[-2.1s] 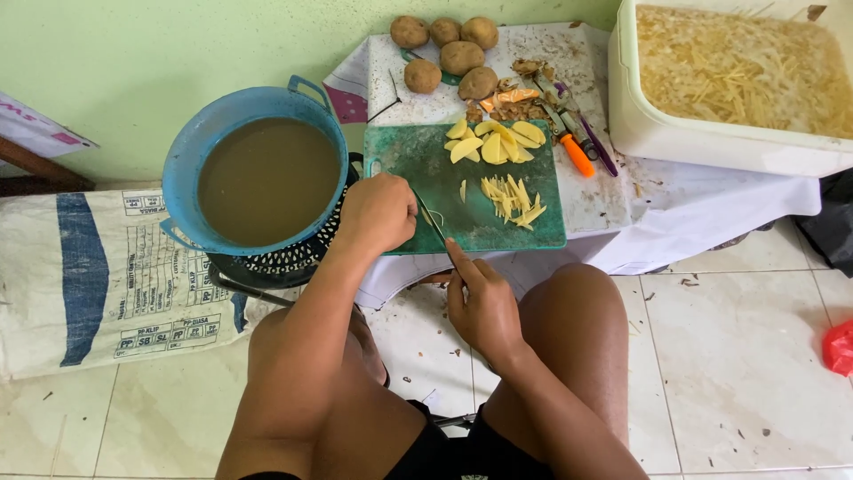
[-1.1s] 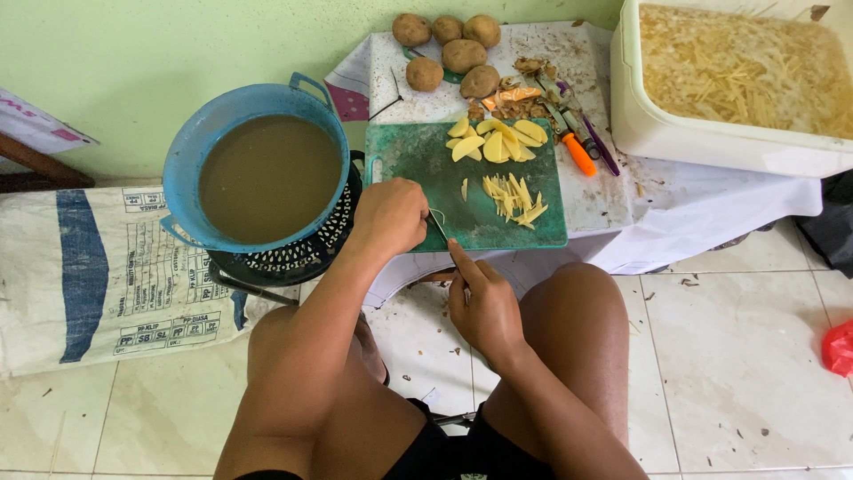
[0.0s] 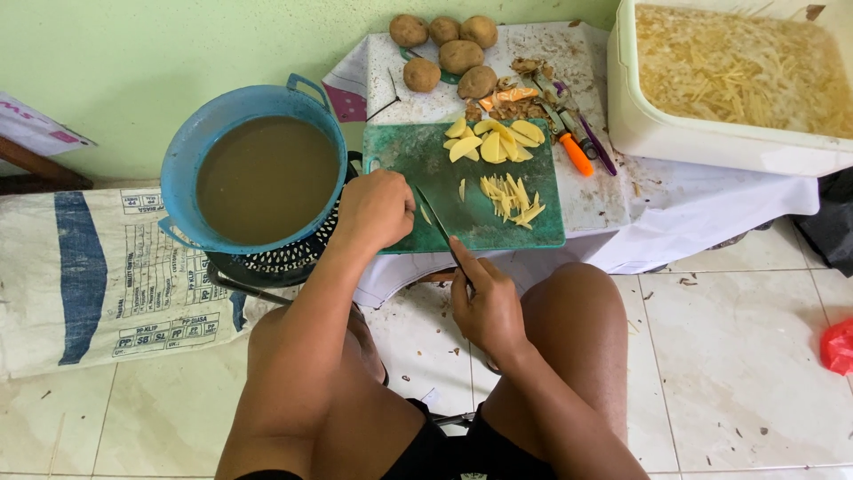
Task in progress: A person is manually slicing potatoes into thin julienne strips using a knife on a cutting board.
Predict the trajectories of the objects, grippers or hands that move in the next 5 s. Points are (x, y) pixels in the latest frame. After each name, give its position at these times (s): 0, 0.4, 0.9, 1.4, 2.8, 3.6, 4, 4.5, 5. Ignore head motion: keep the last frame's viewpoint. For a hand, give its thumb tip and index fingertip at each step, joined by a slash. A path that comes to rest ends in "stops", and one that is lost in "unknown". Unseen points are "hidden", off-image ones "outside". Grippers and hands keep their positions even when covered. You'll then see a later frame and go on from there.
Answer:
black-handled kitchen knife: (446, 237) (443, 237) (441, 236) (444, 238) (514, 222) (516, 222) (514, 222) (505, 232) (515, 224)
left hand: (402, 202)/(391, 223) (408, 207)/(399, 223) (413, 208)/(402, 220) (415, 209)/(402, 223) (441, 191)/(449, 177) (503, 228)/(508, 201) (505, 231)/(507, 204) (496, 240)/(503, 202) (460, 159)/(471, 140)
right hand: (463, 275)/(450, 238) (461, 275)/(446, 237) (458, 276)/(445, 240) (460, 279)/(448, 242) (521, 257)/(516, 226) (530, 259)/(517, 226) (529, 261)/(513, 230) (519, 267)/(505, 234) (529, 261)/(526, 227)

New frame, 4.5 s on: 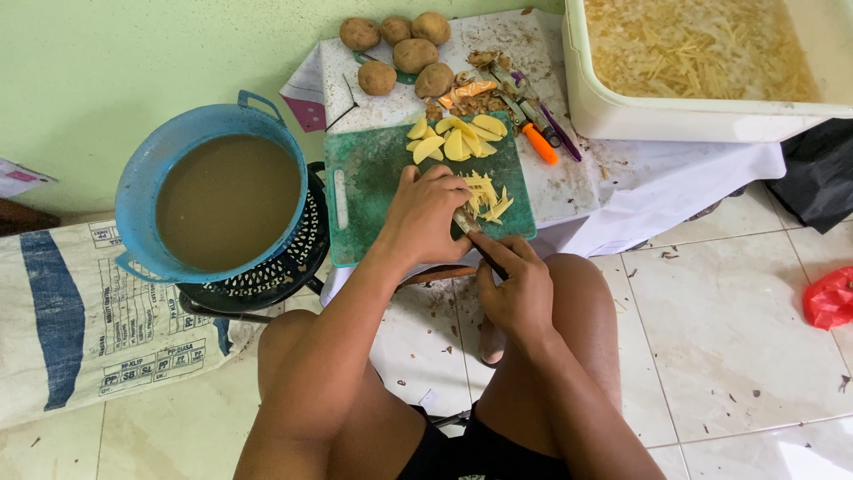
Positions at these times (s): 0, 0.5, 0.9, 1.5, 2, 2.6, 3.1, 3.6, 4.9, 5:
black-handled kitchen knife: (471, 231) (480, 222) (490, 217) (486, 215) (442, 237) (427, 241) stops
peeled potato slice: hidden hidden hidden (427, 159) (404, 218) (407, 221) (408, 227) stops
left hand: (464, 238)/(468, 199) (418, 161)/(427, 141) (431, 152)/(431, 138) (422, 171)/(420, 170) (390, 218)/(390, 213) (391, 215)/(394, 211) (399, 225)/(396, 234) stops
right hand: (487, 264)/(470, 232) (497, 257)/(491, 223) (509, 251)/(504, 220) (504, 250)/(500, 219) (461, 266)/(453, 236) (445, 275)/(432, 242) (443, 281)/(428, 244) stops

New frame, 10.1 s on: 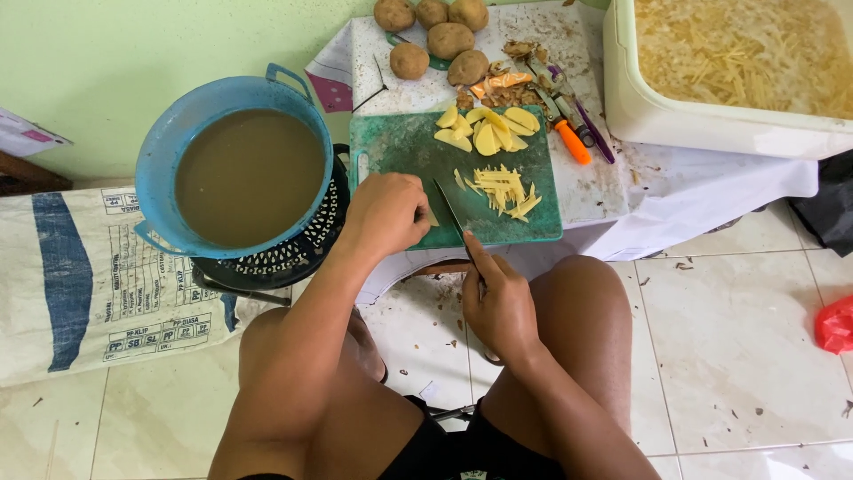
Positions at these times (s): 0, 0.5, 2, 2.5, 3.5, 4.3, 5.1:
black-handled kitchen knife: (462, 233) (446, 234) (447, 234) (453, 233) (437, 223) (440, 229) (444, 231)
right hand: (478, 270)/(464, 230) (460, 274)/(447, 236) (463, 272)/(451, 233) (466, 269)/(456, 229) (450, 263)/(440, 222) (456, 270)/(445, 231) (460, 270)/(447, 228)

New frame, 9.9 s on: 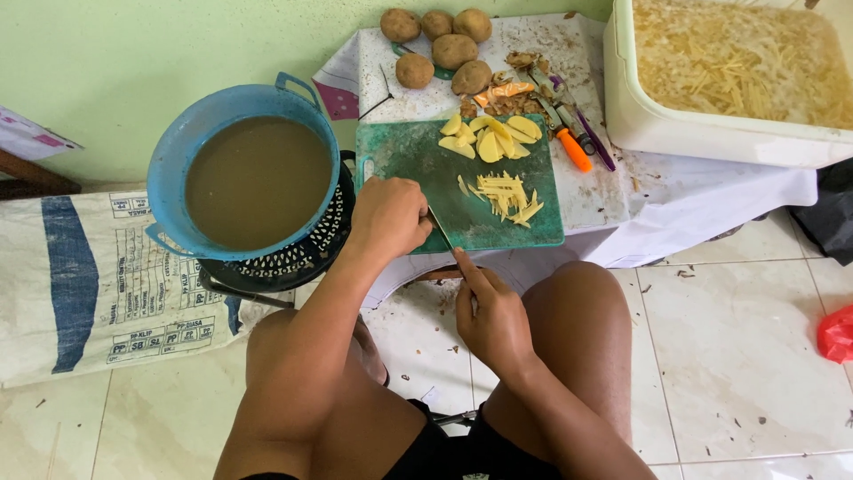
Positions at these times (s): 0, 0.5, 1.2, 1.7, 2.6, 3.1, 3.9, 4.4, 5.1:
left hand: (421, 218)/(411, 230) (420, 217)/(410, 230) (420, 217)/(408, 228) (419, 216)/(410, 226) (417, 215)/(411, 229) (405, 213)/(402, 217) (412, 217)/(407, 218) (415, 217)/(408, 216) (391, 196)/(388, 193)
right hand: (469, 286)/(456, 247) (463, 279)/(452, 241) (464, 282)/(449, 242) (458, 273)/(443, 237) (478, 271)/(465, 231) (463, 278)/(450, 241) (457, 278)/(443, 241) (470, 289)/(453, 252) (472, 283)/(458, 248)

